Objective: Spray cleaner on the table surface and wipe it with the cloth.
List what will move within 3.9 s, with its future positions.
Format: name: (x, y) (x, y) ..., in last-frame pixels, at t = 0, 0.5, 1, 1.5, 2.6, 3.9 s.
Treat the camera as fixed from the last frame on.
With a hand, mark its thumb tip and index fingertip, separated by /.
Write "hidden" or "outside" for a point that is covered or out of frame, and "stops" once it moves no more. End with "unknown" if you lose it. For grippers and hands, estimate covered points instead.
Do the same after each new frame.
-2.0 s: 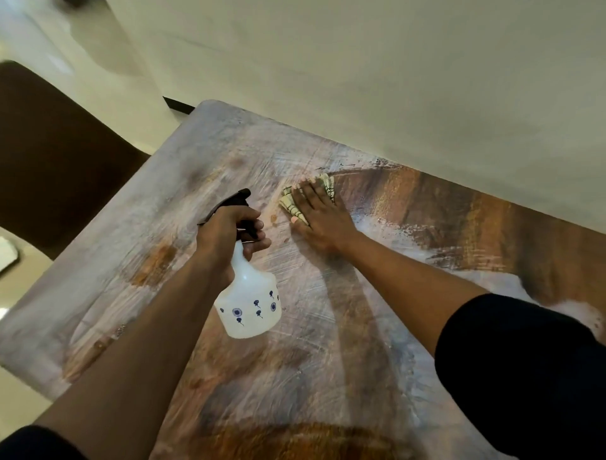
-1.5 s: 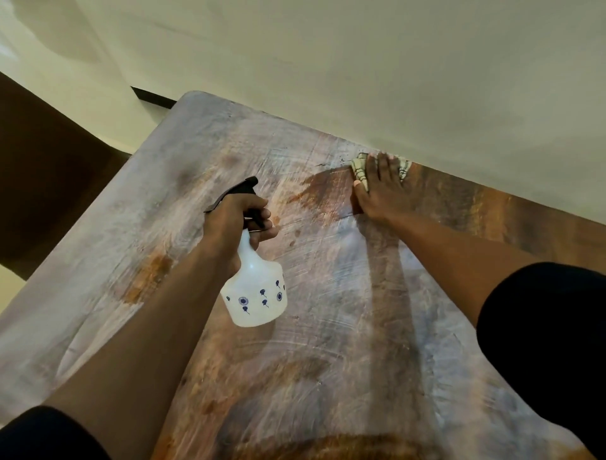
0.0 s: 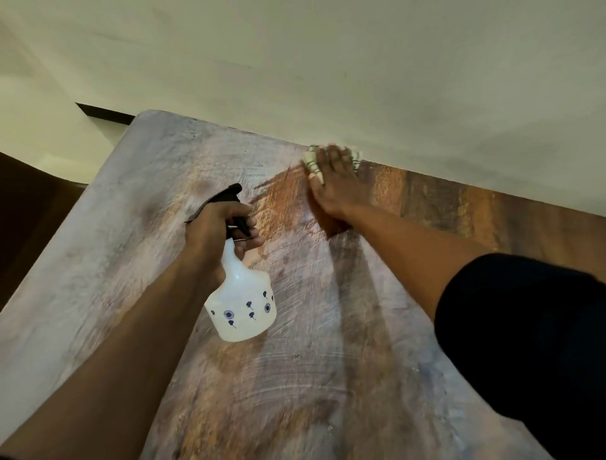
white spray bottle with black trigger: (238, 285) (251, 287) (295, 295) (276, 297) (199, 290) (49, 281)
folded checkered cloth: (331, 161) (327, 186) (450, 211) (311, 226) (309, 154) (175, 162)
left hand: (251, 212)/(252, 220) (265, 217)/(268, 222) (316, 224)/(318, 231) (294, 225)/(297, 230) (215, 219)/(219, 216) (65, 210)/(68, 202)
right hand: (312, 174)/(324, 147) (311, 205)/(321, 174) (424, 219)/(446, 195) (287, 262)/(294, 225) (287, 167)/(301, 141) (154, 182)/(165, 150)

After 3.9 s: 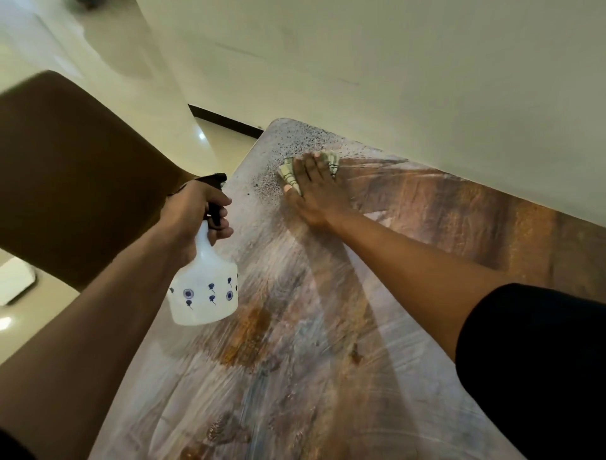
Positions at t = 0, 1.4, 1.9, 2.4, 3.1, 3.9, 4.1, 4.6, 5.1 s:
white spray bottle with black trigger: (204, 267) (238, 261) (210, 262) (214, 263) (217, 262) (234, 267) (229, 270) (235, 272) (274, 291)
folded checkered cloth: (309, 170) (425, 171) (334, 151) (312, 133) (272, 128) (280, 126) (287, 124) (283, 132) (385, 157)
left hand: (229, 204)/(228, 196) (271, 200)/(270, 205) (240, 198)/(238, 204) (237, 196)/(238, 200) (241, 198)/(241, 204) (260, 201)/(259, 209) (254, 204)/(253, 212) (263, 203)/(261, 208) (299, 221)/(299, 226)
right hand: (289, 186)/(300, 157) (400, 177)/(424, 155) (308, 162)/(327, 136) (293, 144)/(305, 118) (259, 144)/(264, 116) (265, 139)/(273, 113) (265, 134)/(283, 112) (268, 147)/(277, 121) (362, 166)/(382, 144)

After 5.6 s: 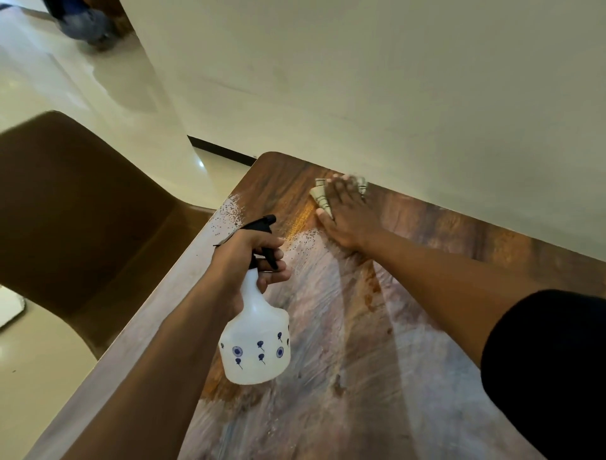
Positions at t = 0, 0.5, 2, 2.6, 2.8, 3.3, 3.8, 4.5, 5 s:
white spray bottle with black trigger: (254, 322) (280, 331) outside outside outside outside outside outside outside
folded checkered cloth: (338, 193) (440, 218) (228, 210) (280, 196) (250, 218) (193, 289) (212, 296) (247, 268) (132, 386)
left hand: (282, 248)/(282, 256) (311, 255)/(311, 262) (148, 358)/(151, 364) (159, 364)/(163, 366) (150, 374)/(154, 376) (150, 432)/(155, 435) outside outside outside
right hand: (321, 208)/(333, 179) (418, 227)/(436, 204) (209, 228)/(219, 196) (262, 214)/(273, 185) (230, 239)/(241, 205) (188, 321)/(181, 279) (196, 328)/(200, 282) (231, 295)/(239, 254) (121, 435)/(121, 373)

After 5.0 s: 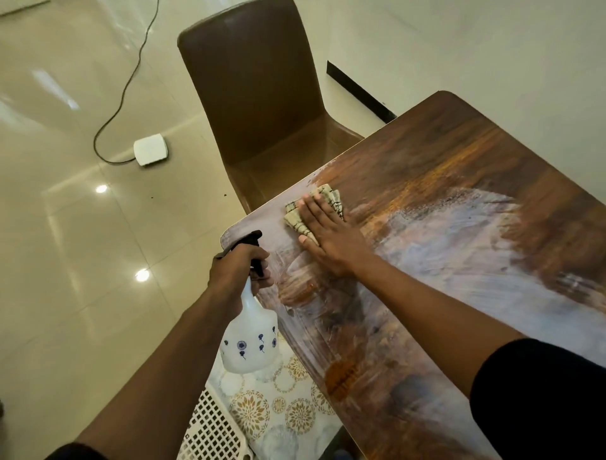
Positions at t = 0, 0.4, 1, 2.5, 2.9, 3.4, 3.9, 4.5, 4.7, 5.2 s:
white spray bottle with black trigger: (249, 321) (247, 317) (250, 333) (233, 376) (215, 392) (213, 408) (233, 397) (220, 401) (226, 394) (233, 405)
folded checkered cloth: (313, 212) (374, 170) (283, 216) (303, 212) (245, 243) (230, 239) (309, 213) (223, 239) (237, 232) (319, 220)
left hand: (265, 257)/(268, 256) (261, 257)/(262, 258) (268, 269)/(269, 277) (241, 307)/(242, 307) (224, 320)/(226, 321) (222, 330)/(222, 331) (249, 322)/(249, 332) (233, 328)/(236, 327) (237, 323)/(240, 325) (245, 330)/(247, 335)
right hand: (303, 235)/(304, 202) (354, 183)/(369, 157) (281, 242)/(274, 209) (285, 232)/(296, 199) (241, 271)/(237, 232) (217, 263)/(223, 225) (295, 232)/(306, 198) (215, 267)/(214, 230) (232, 256)/(228, 220) (300, 238)/(314, 206)

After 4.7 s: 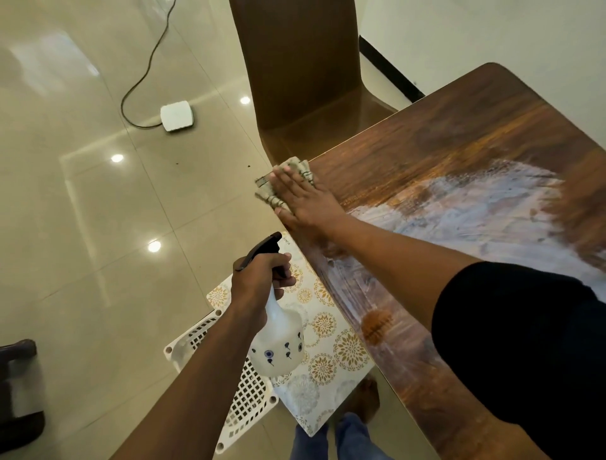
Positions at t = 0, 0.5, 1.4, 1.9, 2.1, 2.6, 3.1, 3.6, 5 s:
white spray bottle with black trigger: (276, 323) (282, 333) (293, 369) (278, 356) (282, 358) (282, 365) (273, 365) (304, 434) outside
folded checkered cloth: (284, 184) (363, 178) (381, 241) (295, 221) (325, 262) (324, 249) (307, 207) (393, 322) (364, 308)
left hand: (287, 263)/(290, 265) (294, 270)/(297, 274) (310, 297)/(312, 302) (291, 288)/(294, 292) (299, 292)/(301, 298) (295, 297)/(300, 298) (294, 297)/(298, 302) (338, 358)/(345, 355) (368, 403)/(371, 409)
right hand: (278, 206)/(275, 173) (344, 194)/(359, 165) (355, 255)/(377, 223) (282, 248)/(289, 208) (315, 295)/(318, 253) (311, 279)/(317, 239) (293, 231)/(301, 195) (380, 357)/(387, 312) (353, 344)/(352, 295)

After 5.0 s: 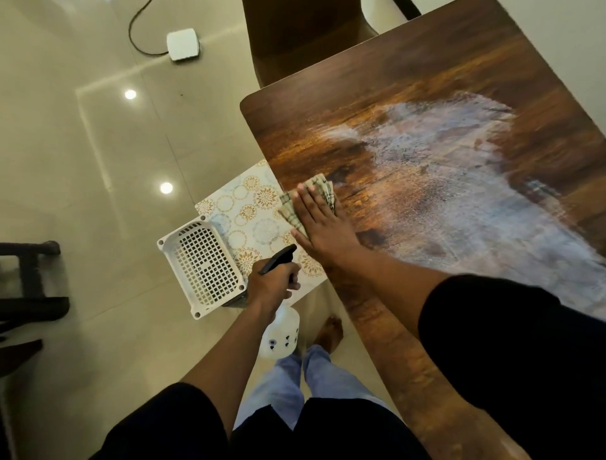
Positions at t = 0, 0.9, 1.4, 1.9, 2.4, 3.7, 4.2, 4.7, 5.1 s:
white spray bottle with black trigger: (279, 318) (280, 321) (271, 339) (303, 375) (295, 382) (375, 438) outside (413, 415) (429, 382)
folded checkered cloth: (307, 203) (356, 271) (333, 248) (402, 378) (369, 316) (453, 432) outside (473, 414) outside
left hand: (297, 268)/(298, 273) (307, 279)/(307, 283) (303, 302)/(303, 308) (340, 340)/(339, 348) (333, 351)/(331, 357) (425, 430)/(423, 438) outside (469, 412)/(475, 415) (481, 373)/(501, 391)
right hand: (293, 228)/(299, 193) (336, 295)/(352, 262) (309, 270)/(331, 238) (374, 402)/(401, 369) (342, 340)/(366, 307) (416, 444)/(452, 424) outside (436, 425)/(466, 402) outside

